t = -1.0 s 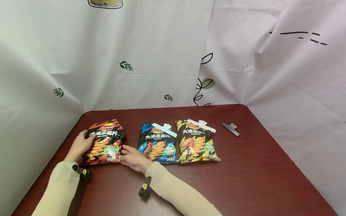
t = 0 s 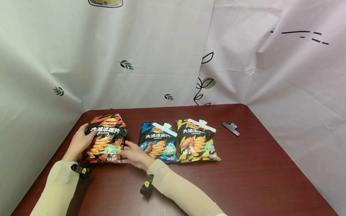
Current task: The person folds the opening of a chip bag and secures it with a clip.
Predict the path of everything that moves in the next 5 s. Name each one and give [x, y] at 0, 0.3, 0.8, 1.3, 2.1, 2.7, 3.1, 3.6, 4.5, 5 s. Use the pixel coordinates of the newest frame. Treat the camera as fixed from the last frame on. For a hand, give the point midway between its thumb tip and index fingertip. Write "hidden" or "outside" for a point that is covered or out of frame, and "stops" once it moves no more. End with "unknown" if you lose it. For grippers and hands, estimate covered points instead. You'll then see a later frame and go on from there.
red chip bag: [106, 139] [109, 137] [114, 134] [119, 134] [133, 142] [142, 148] [144, 151] [145, 152] [144, 157] [144, 158]
left hand: [85, 126] [88, 123] [93, 120] [99, 119] [111, 125] [117, 127] [121, 128] [121, 128] [132, 124] [139, 126]
right hand: [117, 148] [120, 144] [127, 139] [129, 138] [142, 144] [153, 151] [154, 153] [155, 154] [159, 150] [158, 153]

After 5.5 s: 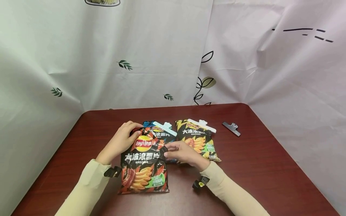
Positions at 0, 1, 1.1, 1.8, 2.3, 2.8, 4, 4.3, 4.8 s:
right hand: [160, 154] [177, 133] [180, 131] [203, 117] [217, 115] [228, 117] [233, 125] stops

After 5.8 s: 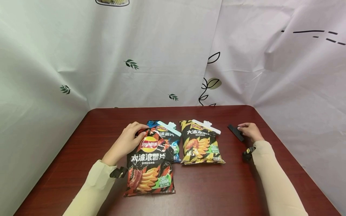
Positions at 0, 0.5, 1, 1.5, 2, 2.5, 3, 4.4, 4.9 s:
black bag clip: [236, 132] [236, 130] [231, 126] [219, 124] [207, 125] [196, 129] [187, 133] [172, 139] [172, 140]
right hand: [238, 128] [240, 126] [231, 121] [220, 118] [206, 118] [194, 123] [185, 128] [171, 134] [170, 135]

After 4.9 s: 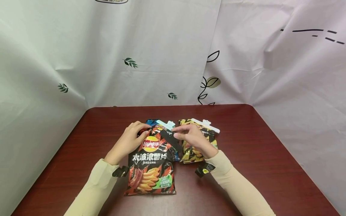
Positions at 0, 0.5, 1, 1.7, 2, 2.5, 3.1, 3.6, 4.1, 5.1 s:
black bag clip: [171, 139] [171, 138] [170, 138] [170, 139] [169, 140] [167, 141] [166, 142] [165, 142] stops
right hand: [170, 134] [170, 132] [170, 132] [170, 134] [168, 134] [166, 135] [165, 136] [164, 136] stops

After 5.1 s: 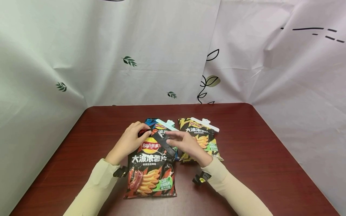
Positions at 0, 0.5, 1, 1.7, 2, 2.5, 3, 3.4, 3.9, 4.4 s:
red chip bag: [151, 164] [151, 166] [149, 166] [144, 166] [139, 166] [132, 162] [126, 157] [123, 155] [117, 153] [114, 152]
black bag clip: [164, 143] [164, 144] [163, 144] [158, 144] [153, 144] [146, 140] [140, 136] [139, 135] [134, 134] [130, 133]
left hand: [148, 133] [147, 133] [143, 134] [135, 135] [130, 134] [117, 131] [107, 132] [107, 134] [103, 134] [99, 131]
right hand: [162, 138] [162, 141] [161, 141] [156, 141] [151, 141] [143, 137] [137, 134] [136, 132] [131, 131] [128, 131]

